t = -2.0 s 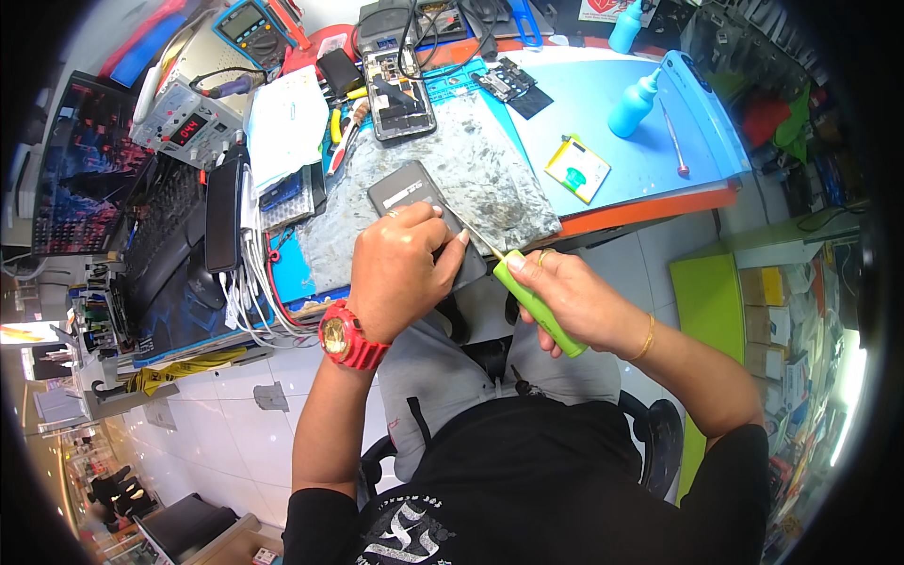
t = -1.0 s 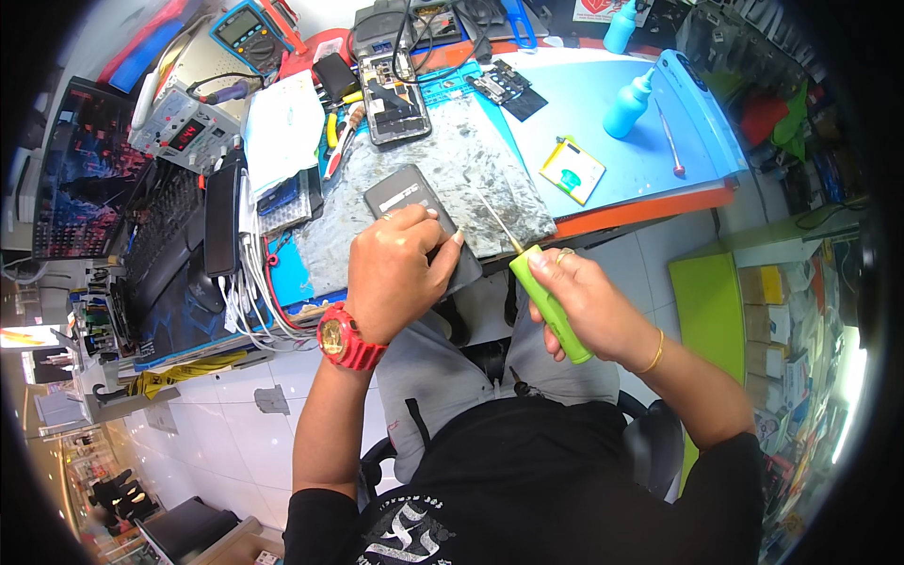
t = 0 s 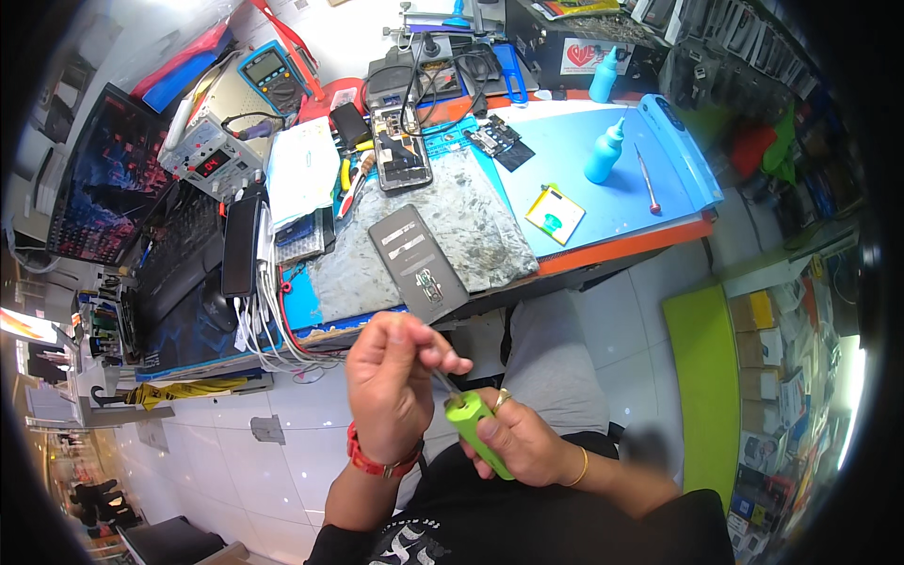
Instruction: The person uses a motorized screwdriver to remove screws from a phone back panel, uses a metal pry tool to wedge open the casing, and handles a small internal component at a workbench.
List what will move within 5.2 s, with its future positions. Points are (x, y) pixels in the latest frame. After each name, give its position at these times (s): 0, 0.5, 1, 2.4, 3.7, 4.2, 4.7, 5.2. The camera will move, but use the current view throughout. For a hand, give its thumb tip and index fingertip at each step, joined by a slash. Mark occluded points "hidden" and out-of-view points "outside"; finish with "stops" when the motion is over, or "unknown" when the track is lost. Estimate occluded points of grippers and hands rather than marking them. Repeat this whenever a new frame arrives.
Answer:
dark gray phone back panel: (418, 263) (418, 263) (418, 263) (429, 293) stops
green motorized screwdriver: (473, 428) (467, 456) (552, 405) (513, 369) (532, 353) stops
left hand: (390, 322)/(421, 334) (168, 313)/(195, 309) (483, 401)/(474, 407) (442, 279)/(434, 282) stops
right hand: (479, 419)/(450, 413) (465, 464)/(449, 437) (554, 393)/(538, 385) (499, 337)/(497, 355) (508, 325)/(518, 347) (514, 326)/(528, 351) (512, 329)/(528, 351) (509, 319)/(521, 341)

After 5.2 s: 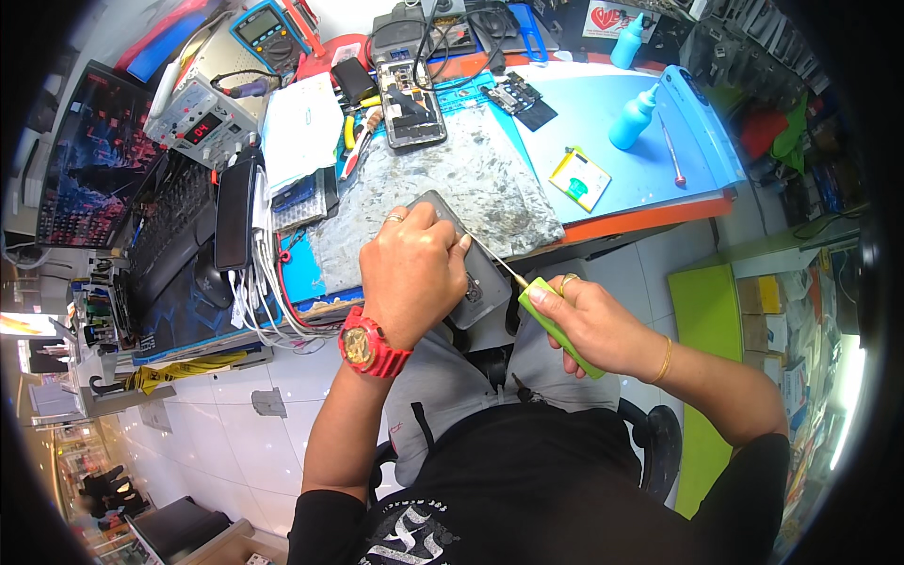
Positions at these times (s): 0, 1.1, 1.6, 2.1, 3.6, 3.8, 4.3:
right hand: (533, 290)/(541, 313) (530, 283)/(542, 316) (528, 281)/(536, 310) (531, 287)/(538, 316) (527, 280)/(539, 309) (525, 277)/(537, 307) (526, 272)/(535, 301)

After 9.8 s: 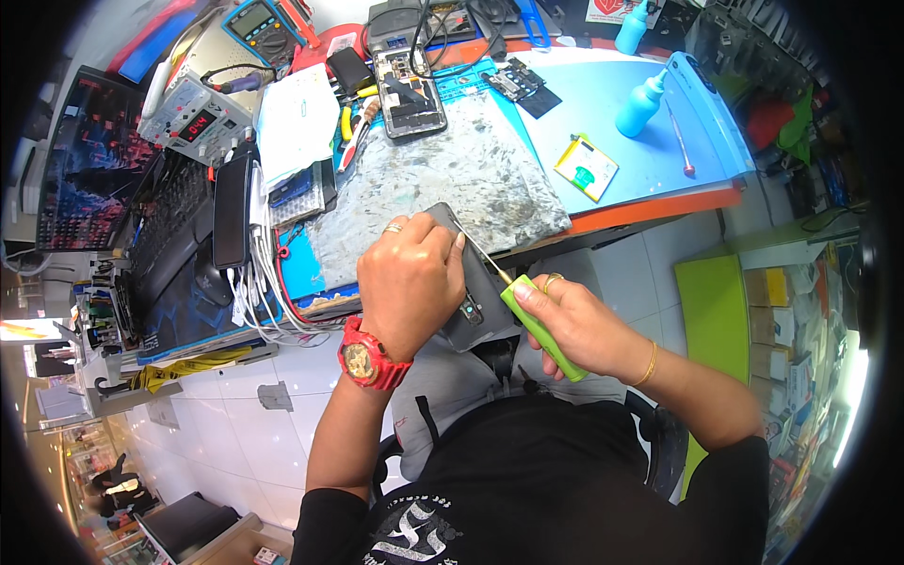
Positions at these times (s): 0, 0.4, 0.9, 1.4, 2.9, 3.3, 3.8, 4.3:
right hand: (517, 285)/(524, 318) (519, 284)/(522, 319) (521, 290)/(517, 326) (520, 289)/(514, 325) (521, 287)/(517, 324) (521, 281)/(517, 319) (522, 279)/(518, 316) (546, 283)/(532, 306)

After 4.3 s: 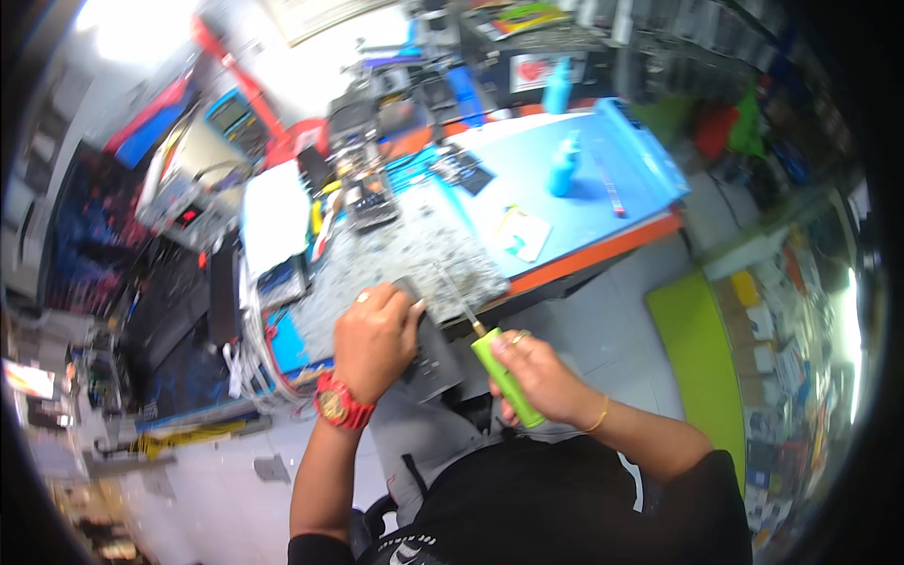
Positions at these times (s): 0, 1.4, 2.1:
dark gray phone back panel: (418, 340) (376, 307) (376, 307)
green motorized screwdriver: (504, 373) (455, 444) (548, 410)
left hand: (419, 308)/(401, 315) (369, 370)/(392, 375) (439, 398)/(443, 395)
right hand: (494, 340)/(488, 361) (456, 454)/(438, 433) (551, 402)/(533, 392)

